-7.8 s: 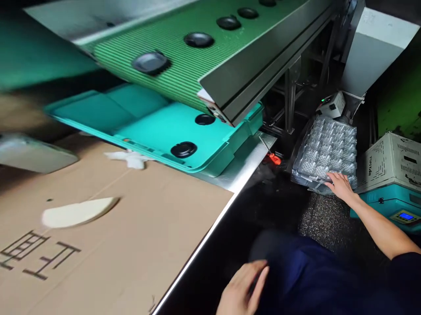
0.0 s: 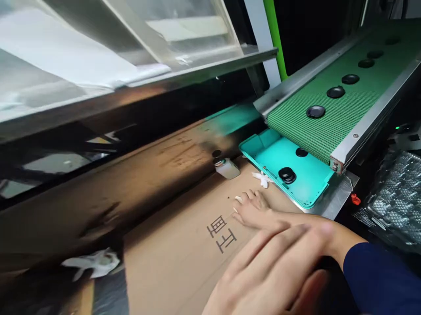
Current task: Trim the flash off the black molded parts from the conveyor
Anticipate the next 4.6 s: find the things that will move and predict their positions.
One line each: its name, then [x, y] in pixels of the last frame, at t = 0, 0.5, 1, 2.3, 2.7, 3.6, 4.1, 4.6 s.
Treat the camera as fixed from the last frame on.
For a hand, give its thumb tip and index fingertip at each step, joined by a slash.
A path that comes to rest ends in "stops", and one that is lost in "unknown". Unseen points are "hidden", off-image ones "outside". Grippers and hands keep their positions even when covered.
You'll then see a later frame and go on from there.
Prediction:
black round molded part: [316, 111] [316, 111] [244, 173] [213, 230] [214, 236] [201, 232] [208, 234] [220, 233]
cream half-round sponge: [239, 200] hidden hidden [207, 236] [200, 239] [244, 193] [234, 206] [234, 206]
small white rag: [262, 179] [262, 179] [262, 179] [262, 179] [262, 179] [262, 179] [240, 178] [219, 152]
left hand: [257, 272]/[225, 215] [324, 108]/[307, 109] [253, 168]/[249, 164] [196, 227]/[209, 218] [199, 228]/[214, 218] [184, 239]/[199, 219] [189, 233]/[212, 220] [199, 228]/[225, 219]

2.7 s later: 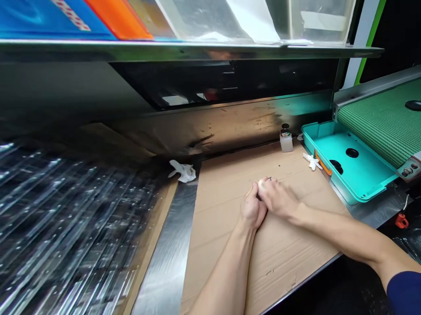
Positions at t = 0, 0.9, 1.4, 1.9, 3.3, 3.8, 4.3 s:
black round molded part: [261, 192] [254, 184] [258, 188] [269, 191] stops
cream half-round sponge: [262, 185] [298, 166] stops
small white rag: [312, 162] [312, 162] [298, 153] [287, 129] [267, 182] [272, 182] [277, 183]
left hand: [255, 179]/[266, 178] [244, 182]/[258, 172] [247, 180]/[266, 178] [258, 178]/[278, 180] [256, 176]/[269, 186] [260, 178]/[276, 189] [259, 182]/[274, 185]
right hand: [264, 187]/[265, 180] [305, 162]/[304, 160] [299, 154]/[298, 154] [287, 128]/[286, 128] [268, 185]/[267, 186] [274, 185]/[274, 187] [272, 185]/[269, 187]

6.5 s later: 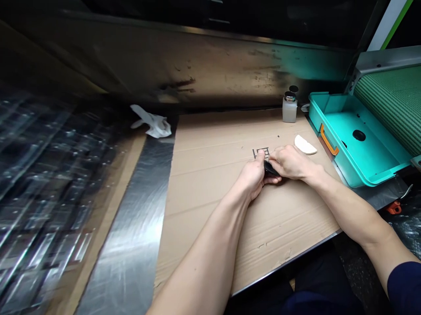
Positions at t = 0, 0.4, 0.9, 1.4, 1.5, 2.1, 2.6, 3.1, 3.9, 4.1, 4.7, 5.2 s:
black round molded part: [270, 168] [270, 169] [274, 171] [259, 164] [260, 165] [273, 173] [274, 174] [248, 163] [250, 156] [254, 156] [248, 146] [259, 154]
cream half-round sponge: [305, 144] [305, 144] [305, 144] [305, 144] [305, 144] [305, 144] [305, 144] [305, 144] [257, 149] [265, 142] [281, 145] [278, 147]
small white rag: hidden hidden [279, 161] [283, 152] [278, 155] [276, 164] [276, 161] [304, 133] [314, 136] stops
left hand: [263, 150]/[279, 160] [263, 152]/[277, 160] [266, 153]/[280, 161] [254, 157]/[274, 159] [254, 156]/[273, 159] [268, 156]/[281, 168] [270, 155]/[282, 169] [244, 152]/[261, 155] [241, 148]/[255, 142] [246, 150]/[258, 144] [254, 149]/[248, 140] [273, 159]/[239, 130]
right hand: [271, 160]/[274, 167] [272, 161]/[274, 167] [280, 163]/[279, 167] [277, 152]/[274, 157] [274, 154]/[271, 158] [279, 165]/[276, 170] [277, 164]/[274, 169] [303, 128]/[299, 130] [259, 158]/[258, 150] [253, 162]/[253, 153] [274, 154]/[275, 153] [275, 154]/[275, 151]

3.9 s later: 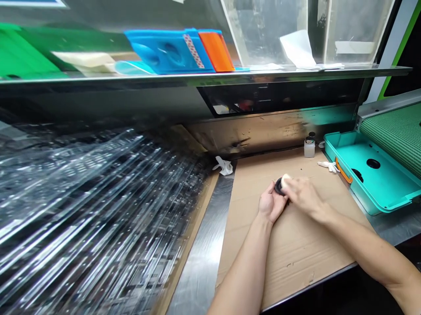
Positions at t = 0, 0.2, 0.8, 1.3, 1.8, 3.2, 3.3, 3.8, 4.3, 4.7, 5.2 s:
black round molded part: [280, 186] [283, 186] [279, 179] [287, 185] [279, 182] [264, 183] stops
black round molded part: outside outside outside hidden hidden [367, 138] [315, 162] [276, 193] [271, 191] [275, 190] [286, 199]
cream half-round sponge: [285, 181] [291, 176] [303, 177] [300, 179] [300, 180] [311, 177] [311, 177] [302, 178] [296, 180] [301, 180] [301, 180]
small white rag: [328, 166] [328, 166] [328, 166] [328, 166] [328, 166] [328, 166] [328, 166] [328, 166] [328, 166] [328, 164] [286, 188]
left hand: [274, 181]/[283, 176] [277, 182]/[285, 177] [283, 181]/[279, 174] [297, 188]/[274, 169] [286, 179]/[278, 174] [362, 139]/[359, 138] [317, 158]/[316, 157] [266, 183]/[280, 182] [260, 184]/[278, 180] [264, 185]/[282, 182] [278, 181]/[292, 198]
right hand: [286, 187]/[286, 181] [282, 191]/[282, 184] [297, 184]/[297, 183] stops

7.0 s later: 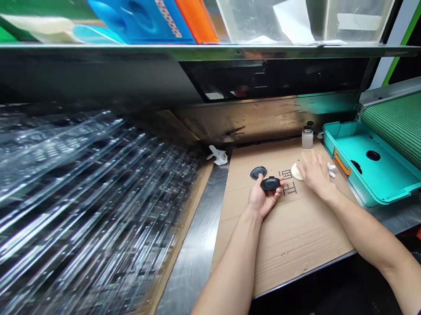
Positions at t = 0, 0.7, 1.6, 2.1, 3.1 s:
black round molded part: [270, 184] [276, 180] [278, 179] [278, 182] [281, 182]
cream half-round sponge: [297, 171] [272, 185] [280, 167] [283, 173] [289, 166]
left hand: [262, 174]/[281, 176] [266, 174]/[278, 169] [273, 174]/[282, 170] stops
right hand: [299, 167]/[302, 159] [274, 186]/[271, 178] [278, 178]/[279, 174] [281, 178]/[282, 175] [287, 171]/[290, 162]

